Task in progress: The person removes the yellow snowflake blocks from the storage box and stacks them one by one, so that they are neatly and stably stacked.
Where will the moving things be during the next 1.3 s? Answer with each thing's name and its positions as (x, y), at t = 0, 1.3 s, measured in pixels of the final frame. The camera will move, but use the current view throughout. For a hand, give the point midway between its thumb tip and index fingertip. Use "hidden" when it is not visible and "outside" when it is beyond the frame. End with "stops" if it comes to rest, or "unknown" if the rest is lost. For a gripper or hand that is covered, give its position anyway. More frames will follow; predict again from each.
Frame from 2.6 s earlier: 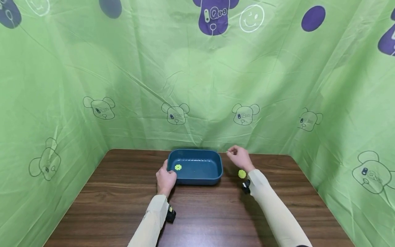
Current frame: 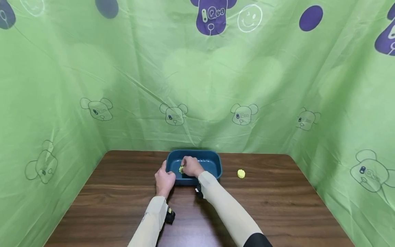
yellow snowflake block: (181, 169) (240, 169)
right hand: (181, 169) (242, 167)

